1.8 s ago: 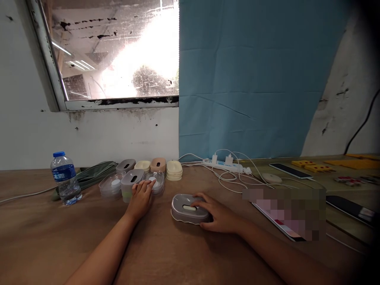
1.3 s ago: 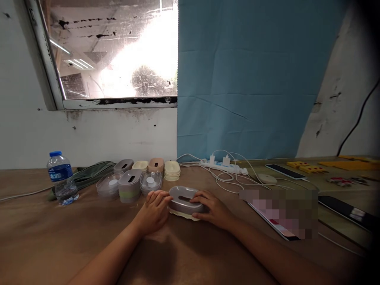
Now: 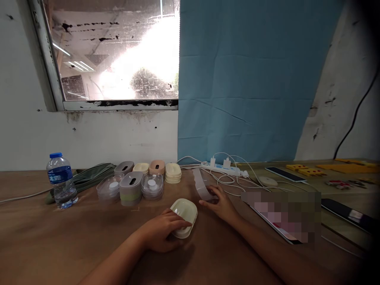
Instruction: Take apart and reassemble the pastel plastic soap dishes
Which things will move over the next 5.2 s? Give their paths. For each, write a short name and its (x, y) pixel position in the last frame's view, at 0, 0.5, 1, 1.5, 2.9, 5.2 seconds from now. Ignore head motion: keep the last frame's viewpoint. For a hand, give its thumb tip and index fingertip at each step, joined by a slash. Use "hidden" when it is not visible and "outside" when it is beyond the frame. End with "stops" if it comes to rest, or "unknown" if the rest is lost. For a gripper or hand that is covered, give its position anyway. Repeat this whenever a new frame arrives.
grey slotted soap dish insert: (202, 185) (202, 187) (207, 185) (191, 200) (172, 188) (173, 188)
cream soap dish base: (183, 218) (182, 210) (180, 165) (175, 167) stops
left hand: (180, 244)/(193, 226) (178, 224)/(184, 222) (178, 178)/(183, 176) (176, 173)/(179, 171) (156, 210)/(160, 205) (125, 194)/(122, 200)
right hand: (201, 200)/(203, 189) (199, 202)/(201, 191) (203, 195)/(208, 189) (195, 221)/(193, 203) (181, 213)/(171, 201) unknown

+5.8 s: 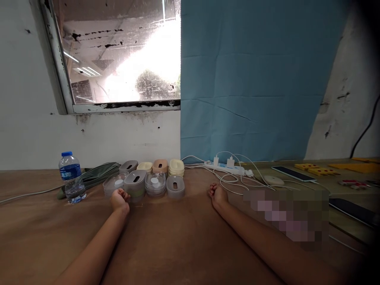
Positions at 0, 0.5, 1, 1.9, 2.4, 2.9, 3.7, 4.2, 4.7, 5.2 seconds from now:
grey slotted soap dish insert: (175, 186) (175, 186) (175, 186) (175, 186) (179, 185) (183, 215) (181, 217) stops
cream soap dish base: (176, 165) (176, 165) (175, 164) (183, 219) (183, 220) (182, 224) stops
clear lid with round sticker: (155, 181) (155, 181) (155, 181) (155, 181) (155, 181) (155, 181) (155, 182) (155, 176) (178, 192) (181, 208)
left hand: (122, 190)/(119, 196) (121, 190)/(117, 197) (123, 189)/(120, 196) (165, 217)/(173, 211) (167, 233)/(170, 221) (166, 239)/(175, 213) (146, 190)/(155, 183) (151, 187)/(155, 187) (157, 194)/(158, 196) (162, 208)/(160, 207)

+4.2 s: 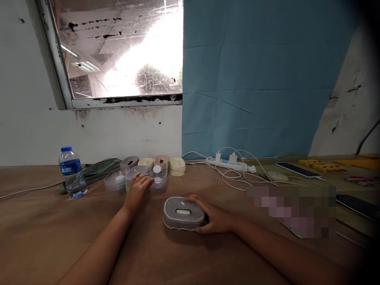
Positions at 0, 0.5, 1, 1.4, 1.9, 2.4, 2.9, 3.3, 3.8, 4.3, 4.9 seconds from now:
grey slotted soap dish insert: (183, 213) (184, 213) (183, 214) (185, 214) (185, 211) (214, 184) (202, 167) (207, 168) stops
clear lid with round sticker: (156, 172) (180, 187) (183, 204) (185, 208) (186, 205) (214, 180) (202, 164) (207, 164) stops
cream soap dish base: (177, 163) (177, 163) (177, 163) (177, 163) (177, 163) (177, 163) (177, 163) (176, 163) (178, 151) (179, 206) (186, 217)
grey slotted soap dish insert: (136, 174) (136, 174) (136, 174) (136, 174) (136, 174) (136, 174) (136, 174) (136, 174) (135, 173) (138, 176) (148, 170)
left hand: (153, 183)/(156, 183) (159, 190)/(159, 192) (163, 204)/(161, 203) (165, 206)/(170, 196) (165, 200)/(170, 196) (153, 191)/(156, 192) (152, 191)/(155, 193) (151, 190)/(154, 192) (138, 183)/(141, 177) (139, 183)/(142, 178) (148, 181)/(148, 174)
right hand: (199, 235)/(185, 201) (197, 208)/(194, 182) (199, 221)/(188, 194) (202, 230)/(188, 195) (202, 230)/(190, 196) (215, 192)/(218, 178) (200, 171)/(202, 165) (174, 171)/(174, 165) (182, 161)/(180, 158) (200, 217)/(194, 217) (209, 211)/(201, 215)

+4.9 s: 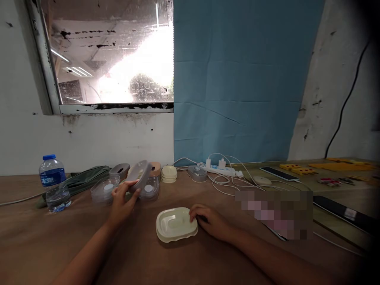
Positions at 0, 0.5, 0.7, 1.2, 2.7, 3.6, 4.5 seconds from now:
cream soap dish base: (176, 225) (179, 233) (178, 233) (177, 232) (177, 232) (177, 233) (187, 235)
grey slotted soap dish insert: (138, 177) (177, 218) (177, 219) (177, 221) (176, 222) (177, 223) (187, 225)
clear lid with round sticker: (149, 187) (149, 187) (149, 187) (149, 187) (175, 197) (175, 211) (187, 218)
left hand: (138, 189)/(138, 182) (161, 234)/(167, 225) (161, 235)/(167, 227) (163, 234)/(170, 227) (156, 206)/(154, 203) (158, 213)/(160, 202) (167, 219)/(172, 208)
right hand: (200, 217)/(192, 222) (195, 222)/(187, 207) (196, 241)/(182, 210) (197, 241)/(181, 219) (196, 218)/(192, 195) (190, 225)/(183, 201) (203, 246)/(193, 213)

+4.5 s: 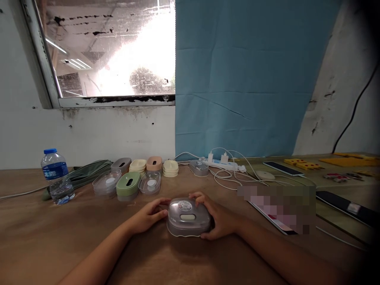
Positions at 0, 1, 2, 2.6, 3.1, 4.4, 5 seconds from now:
grey slotted soap dish insert: (188, 219) (196, 163) (199, 164) stops
clear lid with round sticker: (188, 212) (196, 160) (199, 160) stops
cream soap dish base: (170, 165) (170, 165) (179, 177) (180, 217) (183, 227) (179, 227) (179, 226)
green slotted soap dish insert: (128, 183) (128, 183) (129, 181) (136, 171) (183, 211) (179, 216) (179, 216)
left hand: (168, 213)/(173, 202) (142, 191)/(145, 188) (134, 191)/(135, 182) (140, 183)/(140, 174) (172, 234)/(182, 222) (167, 235)/(172, 224) (145, 193)/(150, 192)
right hand: (204, 239)/(194, 208) (193, 164)/(202, 155) (188, 189)/(184, 188) (192, 213)/(190, 197) (196, 230)/(184, 202) (188, 241)/(184, 204) (189, 240)/(184, 201)

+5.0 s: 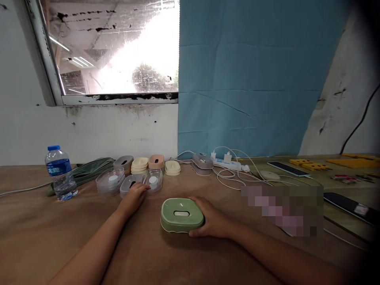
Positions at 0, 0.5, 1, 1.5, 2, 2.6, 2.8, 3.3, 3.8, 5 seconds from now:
cream soap dish base: (182, 225) (183, 227) (183, 226) (187, 230) (187, 230) (188, 223) (188, 223) (189, 223) hidden hidden
green slotted soap dish insert: (182, 215) (183, 216) (183, 215) (187, 221) (187, 221) (188, 214) (188, 215) (189, 215) (189, 184) (183, 169)
clear lid with round sticker: (153, 180) (169, 180) (182, 202) (185, 214) (187, 214) (188, 208) (188, 208) (189, 209) (190, 180) (184, 166)
left hand: (147, 191)/(152, 190) (153, 189)/(152, 187) (162, 206)/(163, 193) (166, 214)/(169, 201) (167, 236)/(173, 202) (169, 222)/(176, 199) (170, 221)/(177, 201) (171, 219)/(177, 199) (163, 211)/(171, 203) (164, 218)/(173, 219)
right hand: (191, 239)/(187, 200) (194, 213)/(195, 183) (195, 219)/(188, 194) (203, 242)/(186, 203) (201, 240)/(193, 205) (196, 235)/(192, 206) (197, 236)/(193, 206) (205, 235)/(192, 203) (188, 192)/(190, 182) (182, 171)/(183, 166)

